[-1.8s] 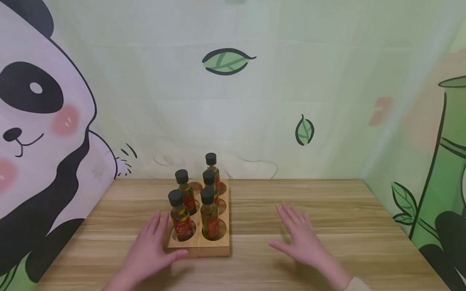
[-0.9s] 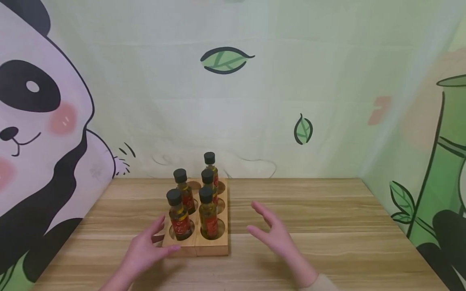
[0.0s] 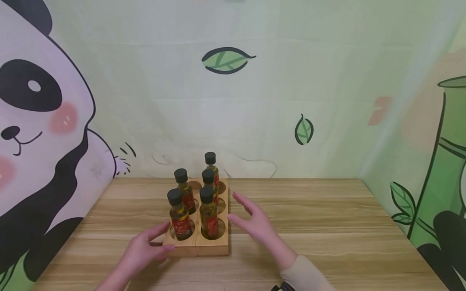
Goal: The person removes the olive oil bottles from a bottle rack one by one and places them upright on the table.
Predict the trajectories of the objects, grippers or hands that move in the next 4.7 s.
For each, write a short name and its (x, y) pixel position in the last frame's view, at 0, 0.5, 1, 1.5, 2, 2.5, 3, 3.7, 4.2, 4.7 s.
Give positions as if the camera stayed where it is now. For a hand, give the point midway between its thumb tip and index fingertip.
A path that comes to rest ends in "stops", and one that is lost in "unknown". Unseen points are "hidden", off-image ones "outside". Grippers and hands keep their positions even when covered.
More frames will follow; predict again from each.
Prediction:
olive oil bottle with red label and black cap: (209, 214) (209, 214) (209, 214) (209, 214) (209, 214) (209, 215) (211, 213) (227, 200) (255, 200) (270, 196)
right hand: (228, 198) (223, 190) (217, 185) (209, 188) (206, 190) (206, 191) (208, 189) (228, 175) (253, 174) (267, 172)

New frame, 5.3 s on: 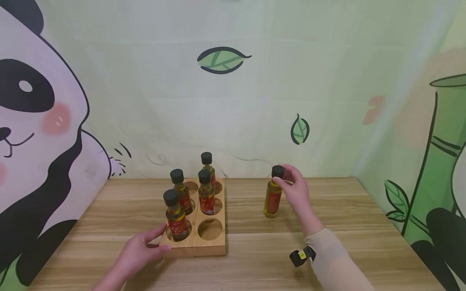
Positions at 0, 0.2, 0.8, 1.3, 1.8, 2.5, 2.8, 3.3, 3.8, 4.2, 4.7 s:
olive oil bottle with red label and black cap: (274, 193) (278, 192) (283, 191) stops
right hand: (271, 169) (275, 169) (280, 168) (281, 168) (286, 174) (282, 181) (272, 184) (253, 188) (233, 189) (221, 186) (213, 180)

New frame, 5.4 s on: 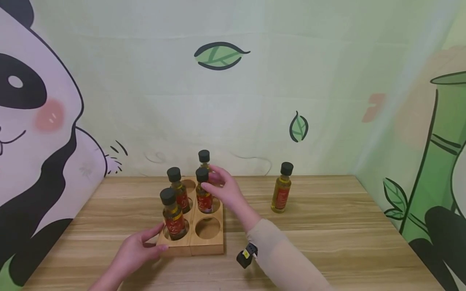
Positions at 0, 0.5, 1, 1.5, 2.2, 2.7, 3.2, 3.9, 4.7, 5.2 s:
olive oil bottle with red label and black cap: (204, 192) (204, 191) (204, 192) (204, 193) (210, 189) (219, 187) (237, 195) (265, 206) (295, 204) (304, 197)
right hand: (206, 172) (202, 171) (201, 171) (202, 173) (208, 164) (218, 164) (235, 172) (263, 180) (293, 176) (304, 170)

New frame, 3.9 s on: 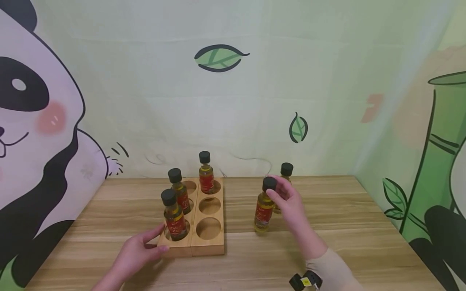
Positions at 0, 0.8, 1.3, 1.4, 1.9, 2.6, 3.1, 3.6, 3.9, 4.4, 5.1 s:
olive oil bottle with red label and black cap: (265, 206) (296, 204) (304, 197) (305, 196) (301, 191) (298, 189) stops
right hand: (263, 180) (293, 177) (304, 171) (304, 170) (299, 166) (295, 165) (295, 164) (299, 166) (302, 169) (306, 171) (287, 179)

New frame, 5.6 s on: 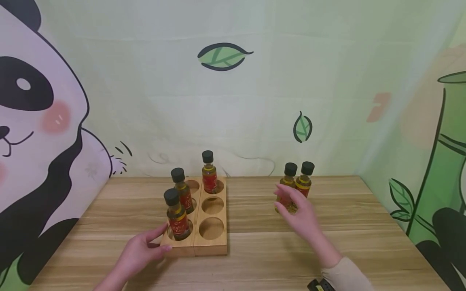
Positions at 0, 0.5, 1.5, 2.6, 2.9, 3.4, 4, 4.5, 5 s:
olive oil bottle with red label and black cap: (176, 216) (176, 216) (176, 216) (176, 216) (176, 216) (176, 216) (177, 216) (178, 212) (196, 202)
right hand: (269, 191) (253, 196) (219, 200) (182, 195) (177, 193) (174, 191) (173, 192) (176, 187) (196, 177)

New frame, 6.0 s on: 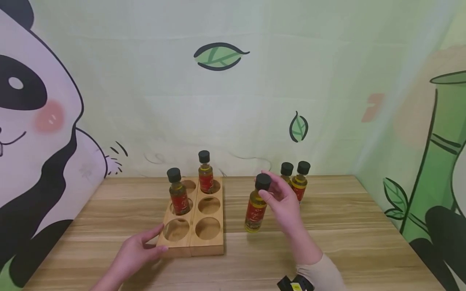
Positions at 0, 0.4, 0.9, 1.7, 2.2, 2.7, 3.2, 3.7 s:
olive oil bottle with red label and black cap: (256, 205) (276, 209) (300, 202) (310, 201) (302, 201) (292, 201) (289, 201) (288, 202)
right hand: (256, 178) (274, 182) (299, 177) (307, 176) (299, 177) (289, 177) stops

